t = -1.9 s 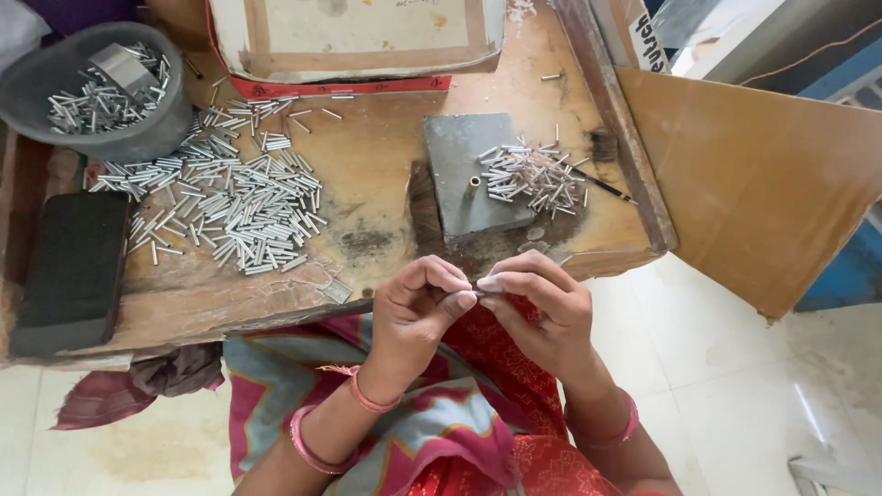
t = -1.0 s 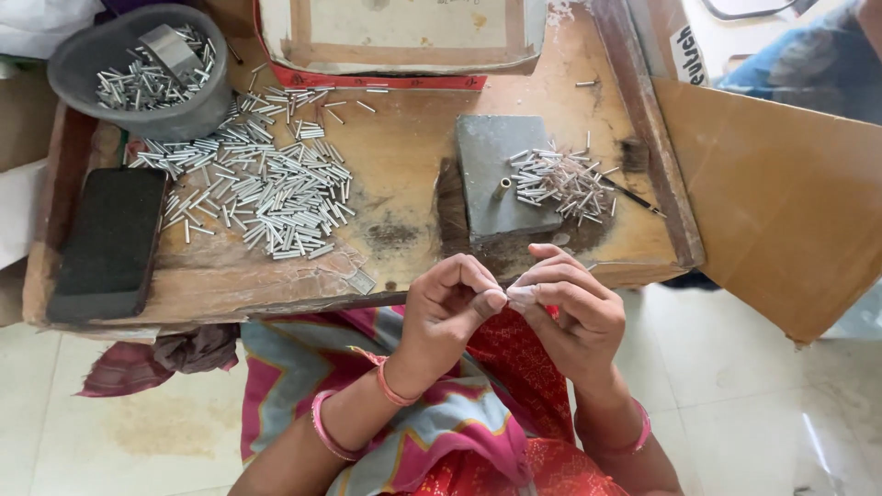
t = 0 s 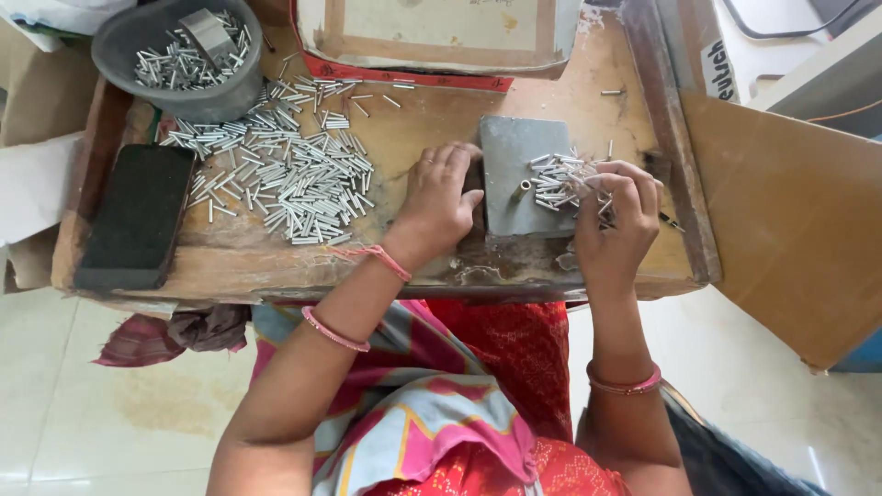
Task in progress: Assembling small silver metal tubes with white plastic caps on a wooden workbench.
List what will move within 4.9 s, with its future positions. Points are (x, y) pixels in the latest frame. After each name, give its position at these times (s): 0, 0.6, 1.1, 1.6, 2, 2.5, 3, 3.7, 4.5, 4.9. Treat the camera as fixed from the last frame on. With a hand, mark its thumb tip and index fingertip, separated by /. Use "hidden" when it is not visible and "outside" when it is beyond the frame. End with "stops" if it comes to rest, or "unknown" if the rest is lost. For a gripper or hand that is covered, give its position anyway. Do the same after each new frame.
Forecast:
tuft of brown bristles: hidden hidden hidden (501, 266) (496, 260) (505, 286) (457, 248) (494, 271) hidden hidden
left hand: (478, 193)/(474, 159) (437, 164)/(467, 159) (461, 241)/(462, 225) (486, 271)/(492, 238) (477, 261)/(479, 257) (487, 289)/(496, 280) (439, 246)/(432, 244) (375, 228)/(387, 207) (491, 279)/(498, 264) (489, 299)/(499, 283)
right hand: (588, 188)/(594, 183) (477, 244)/(473, 228) (480, 242)/(479, 229) (516, 259)/(513, 256) (496, 310)/(495, 308) (511, 286)/(517, 279) (479, 252)/(478, 236) (501, 272)/(500, 265) (525, 269)/(515, 267) (520, 295)/(510, 280)

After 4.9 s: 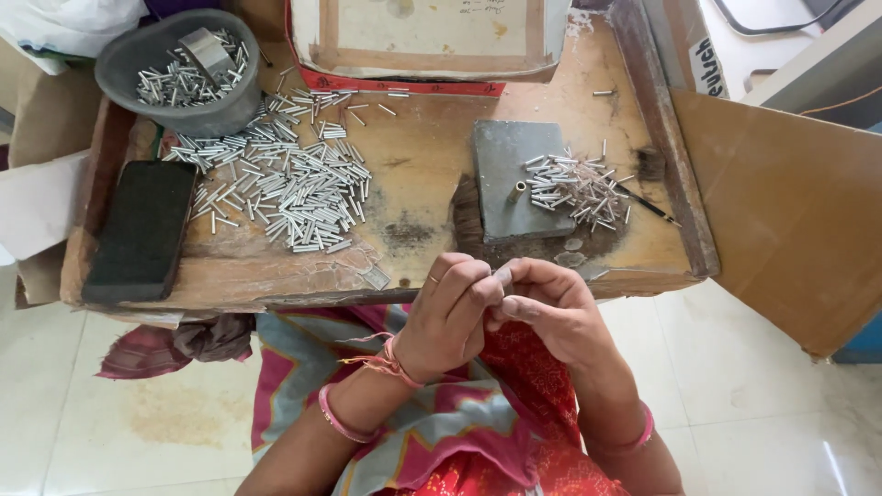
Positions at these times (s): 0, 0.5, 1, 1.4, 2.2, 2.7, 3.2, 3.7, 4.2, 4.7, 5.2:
small silver tube: (496, 288) (504, 294) (504, 288) (510, 296) (506, 290) (515, 292) (519, 296) (525, 304) (521, 311) (520, 322) (512, 313)
left hand: (486, 298)/(495, 281) (500, 300)/(491, 295) (499, 296)/(488, 295) (506, 303)/(490, 299) (501, 300)/(491, 296) (505, 294)/(497, 291) (509, 295)/(498, 292) (518, 301)/(503, 306) (518, 309)/(499, 309) (518, 317)/(497, 322) (515, 327)/(497, 324)
right hand: (518, 294)/(508, 279) (528, 298)/(528, 289) (521, 294)/(531, 291) (534, 302)/(535, 293) (519, 296)/(522, 289) (522, 297)/(527, 277) (525, 297)/(537, 291) (530, 303)/(540, 302) (527, 310)/(537, 307) (517, 323)/(533, 320) (520, 323)/(516, 317)

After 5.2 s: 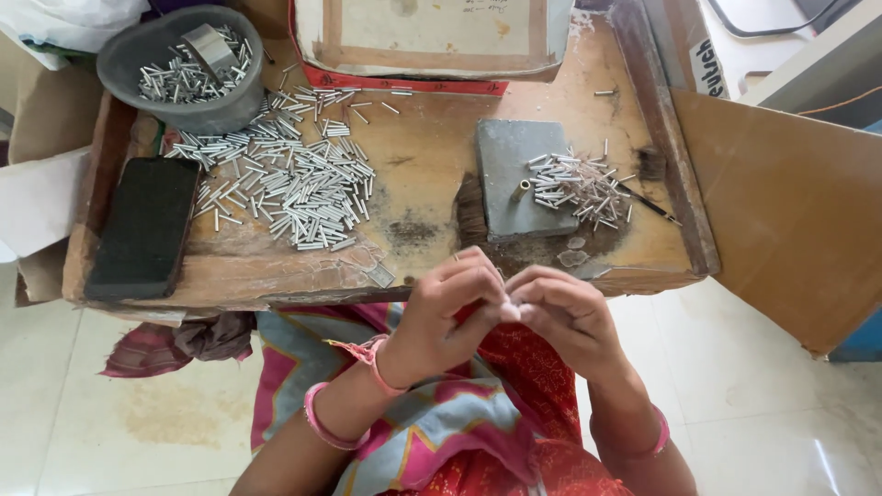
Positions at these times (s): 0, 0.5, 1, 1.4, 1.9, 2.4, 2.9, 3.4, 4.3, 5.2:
brass-tipped dark tube tool: (520, 190) (520, 190) (520, 190) (520, 190) (520, 190) (520, 190) (520, 190) (520, 190) (513, 191) (493, 221)
tuft of brown bristles: hidden hidden hidden hidden (472, 223) (504, 255) (510, 281) (456, 246) (523, 246) (517, 229)
left hand: (513, 321)/(496, 317) (515, 257)/(464, 175) (423, 166)/(466, 157) (447, 229)/(456, 210) (459, 231)/(456, 222) (490, 260)/(491, 255) (488, 282)/(500, 269) (438, 244)/(433, 246) (517, 201)/(510, 168) (504, 225)/(501, 209)
right hand: (518, 317)/(513, 312) (583, 175)/(596, 161) (470, 232)/(466, 219) (473, 228)/(472, 215) (493, 218)/(487, 206) (513, 266)/(509, 264) (517, 280)/(523, 272) (479, 246)/(476, 228) (532, 242)/(529, 240) (514, 222)/(511, 191)

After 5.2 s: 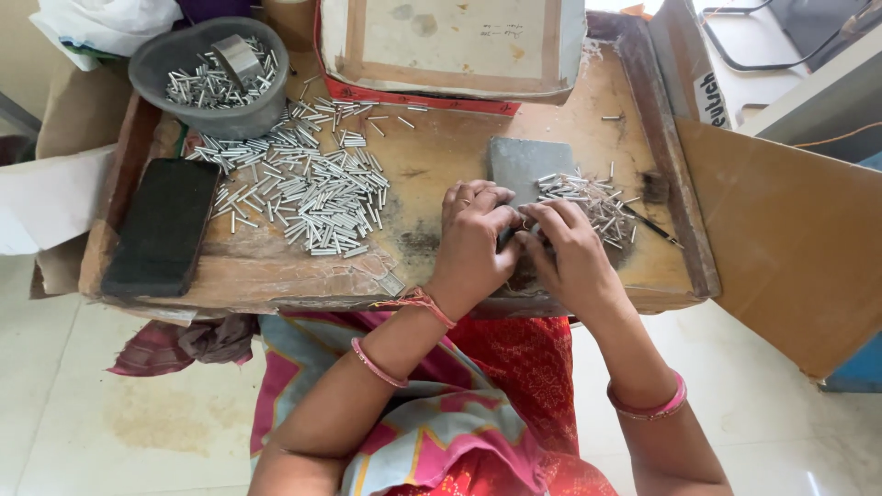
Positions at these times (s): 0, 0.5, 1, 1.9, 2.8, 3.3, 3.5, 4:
brass-tipped dark tube tool: (507, 234) (512, 238) (521, 234) (523, 227) stops
tuft of brown bristles: (531, 242) (528, 232) (543, 234) (516, 313) (514, 292) hidden hidden hidden
left hand: (518, 239)/(515, 224) (522, 241)/(515, 224) (528, 255)/(530, 218) (505, 316)/(504, 315) (445, 266)/(459, 251) (515, 293)/(530, 279) (515, 306)/(535, 280) (516, 311)/(531, 300)
right hand: (528, 236)/(527, 207) (541, 240)/(534, 214) (560, 229)/(557, 227) (525, 319)/(530, 309) (520, 290)/(527, 284) (542, 284)/(534, 287) (540, 296)/(532, 289) (556, 314)/(550, 304)

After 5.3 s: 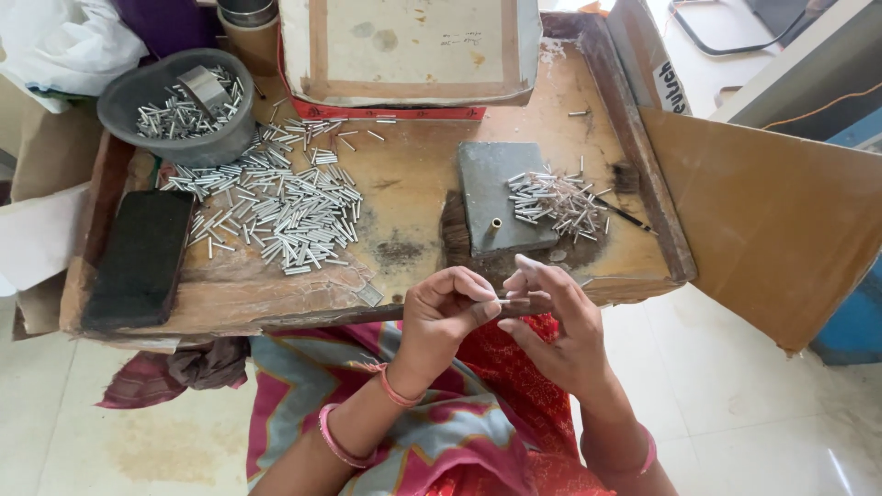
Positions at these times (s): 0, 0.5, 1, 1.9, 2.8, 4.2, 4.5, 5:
brass-tipped dark tube tool: (493, 229) (493, 229) (493, 229) (493, 229) (485, 206) hidden (489, 210) (489, 210)
tuft of brown bristles: hidden hidden hidden hidden hidden (458, 230) (472, 264) (483, 274)
left hand: (497, 308)/(487, 304) (502, 302)/(495, 306) (510, 309)/(499, 304) (497, 286)/(484, 295) (455, 200)/(447, 201) (443, 235)/(443, 220) (464, 279)/(472, 251) (482, 277)/(476, 280)
right hand: (504, 315)/(522, 262) (519, 308)/(528, 299) (522, 307)/(532, 304) (503, 294)/(506, 287) (488, 210)/(487, 190) (470, 223)/(468, 214) (487, 266)/(479, 265) (490, 291)/(496, 270)

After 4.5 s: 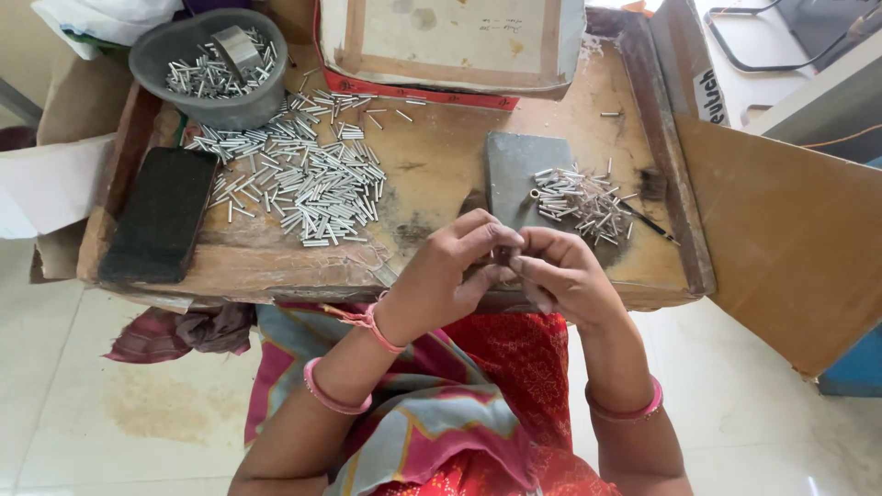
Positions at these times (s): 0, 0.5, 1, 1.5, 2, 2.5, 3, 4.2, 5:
brass-tipped dark tube tool: (529, 200) (529, 200) (515, 216) (504, 229) (502, 228) (509, 229) (516, 220) stops
tuft of brown bristles: (506, 255) (514, 266) (537, 250) (523, 220) (523, 220) (522, 220) (537, 225) (524, 286) (547, 261)
left hand: (499, 268)/(511, 241) (514, 269)/(508, 271) (533, 203)/(534, 181) (511, 232)/(507, 223) (512, 233)/(508, 222) (512, 234)/(509, 222) (527, 244)/(522, 208) (481, 288)/(476, 272) (469, 152)/(475, 159)
right hand: (518, 259)/(509, 256) (519, 284)/(530, 263) (549, 245)/(546, 243) (534, 218)/(532, 216) (523, 224)/(521, 196) (533, 236)/(527, 203) (551, 216)/(552, 217) (538, 291)/(545, 280) (555, 261)/(558, 259)

